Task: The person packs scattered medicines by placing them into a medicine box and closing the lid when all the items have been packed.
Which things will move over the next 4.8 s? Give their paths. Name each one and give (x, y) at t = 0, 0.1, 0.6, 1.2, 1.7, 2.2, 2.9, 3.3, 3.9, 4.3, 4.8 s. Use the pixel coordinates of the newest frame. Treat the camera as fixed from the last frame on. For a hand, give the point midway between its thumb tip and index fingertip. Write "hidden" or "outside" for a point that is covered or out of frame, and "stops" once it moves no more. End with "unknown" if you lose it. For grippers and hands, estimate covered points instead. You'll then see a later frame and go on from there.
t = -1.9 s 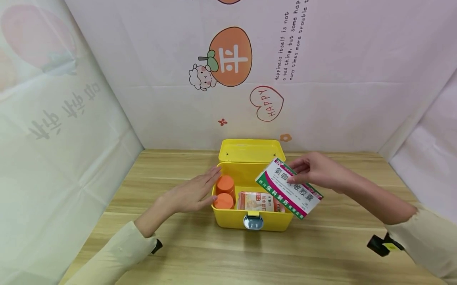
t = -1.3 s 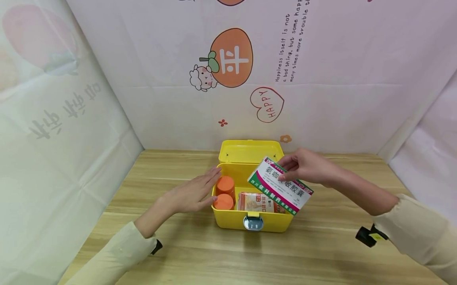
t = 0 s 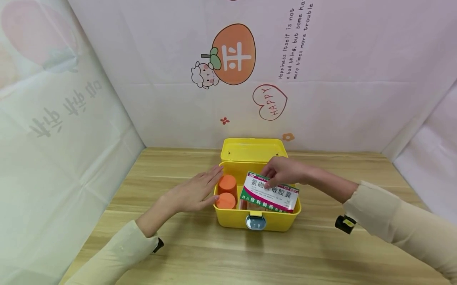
white, green and pink medicine carton: (270, 193) (269, 194) (267, 198) (266, 200) stops
right hand: (266, 187) (264, 188) (263, 190) (261, 196) (261, 198) (264, 188) (283, 162) (292, 152) (295, 154) (293, 156) (289, 155)

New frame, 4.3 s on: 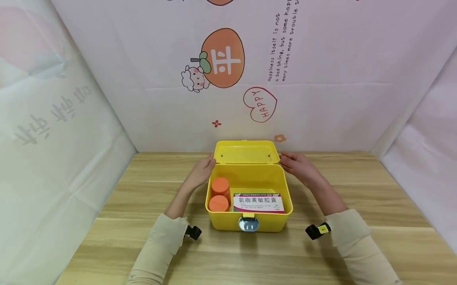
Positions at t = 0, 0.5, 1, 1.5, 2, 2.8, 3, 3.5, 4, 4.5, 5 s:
yellow medicine box lid: (247, 152) (246, 152) (246, 151) (246, 147) (246, 145) (246, 139) stops
left hand: (220, 156) (220, 155) (222, 156) (220, 153) (220, 151) (219, 146) (219, 145) (218, 145) (216, 146) stops
right hand: (284, 156) (280, 156) (281, 156) (282, 154) (282, 150) (284, 145) (285, 144) (287, 142) (288, 144) stops

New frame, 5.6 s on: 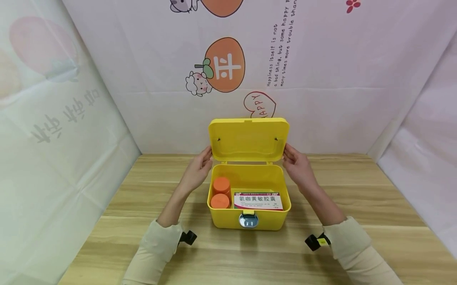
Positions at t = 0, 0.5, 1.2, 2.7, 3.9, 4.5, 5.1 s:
yellow medicine box lid: (248, 140) (248, 142) (249, 145) (250, 159) (250, 174) (250, 177) (250, 181)
left hand: (217, 151) (217, 154) (214, 158) (215, 167) (214, 174) (213, 176) (213, 178)
right hand: (288, 151) (288, 152) (289, 157) (290, 169) (292, 178) (292, 177) (295, 181)

